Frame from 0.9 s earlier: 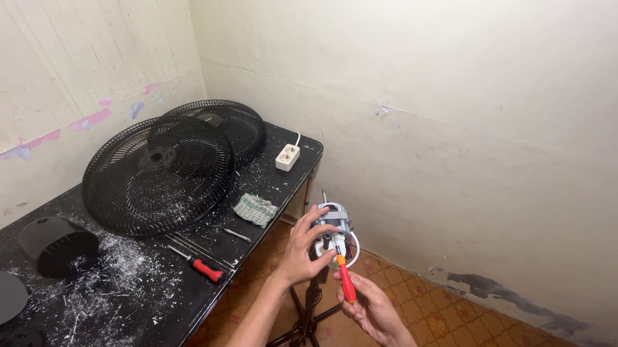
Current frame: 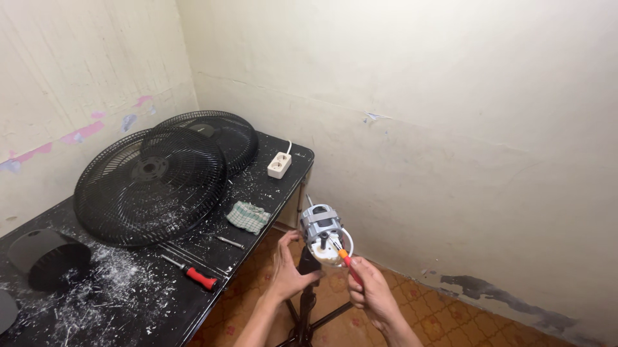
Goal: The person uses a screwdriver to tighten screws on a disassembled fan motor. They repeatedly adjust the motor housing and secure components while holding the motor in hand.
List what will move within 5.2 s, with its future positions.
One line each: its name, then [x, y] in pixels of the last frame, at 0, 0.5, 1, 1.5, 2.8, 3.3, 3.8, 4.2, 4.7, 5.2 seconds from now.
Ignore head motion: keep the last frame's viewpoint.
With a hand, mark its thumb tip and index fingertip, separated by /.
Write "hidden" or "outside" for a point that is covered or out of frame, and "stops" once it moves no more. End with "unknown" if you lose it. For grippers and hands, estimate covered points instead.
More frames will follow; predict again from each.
red and orange screwdriver: [348, 262] [353, 253] [344, 251] [351, 267] [346, 282] [342, 270] [310, 263] [289, 238] stops
fan motor on black pedestal stand: [322, 231] [327, 230] [319, 224] [339, 225] [328, 227] [326, 229] stops
left hand: [324, 273]/[296, 231] [331, 263]/[319, 243] [331, 253]/[319, 234] [334, 255]/[332, 237] [328, 258]/[319, 234] [302, 274]/[293, 253] [303, 271]/[305, 256] [281, 247]/[284, 234] [286, 248]/[287, 234] [288, 247]/[289, 234]
right hand: [355, 261]/[346, 267] [359, 255]/[355, 261] [345, 256]/[342, 249] [354, 270]/[344, 264] [345, 280]/[347, 280] [344, 267]/[347, 271] [334, 266]/[341, 263] [321, 237]/[317, 224] [320, 232]/[318, 223] [319, 232]/[319, 224]

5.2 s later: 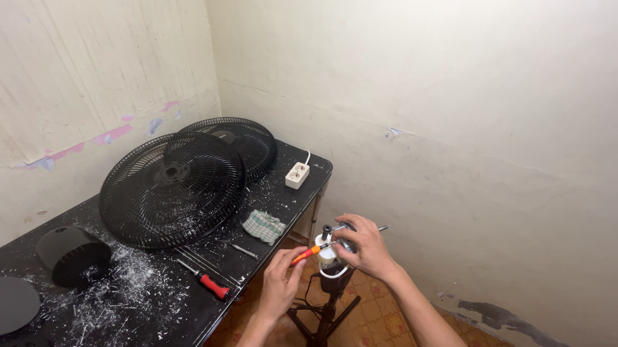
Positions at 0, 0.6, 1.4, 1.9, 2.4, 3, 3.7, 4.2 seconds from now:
red and orange screwdriver: [310, 253] [311, 254] [316, 256] [318, 256] [319, 252] [320, 249] [319, 249] [322, 244]
left hand: [304, 261]/[305, 247] [308, 261]/[306, 250] [313, 267]/[299, 254] [315, 267]/[307, 255] [313, 262]/[308, 251] [316, 258]/[307, 249] [314, 253]/[310, 246] [320, 251]/[313, 244]
right hand: [336, 247]/[336, 238] [336, 247]/[337, 240] [339, 251]/[341, 237] [342, 245]/[343, 219] [342, 245]/[344, 227] [344, 245]/[344, 232] [345, 246]/[352, 223] [347, 245]/[357, 225]

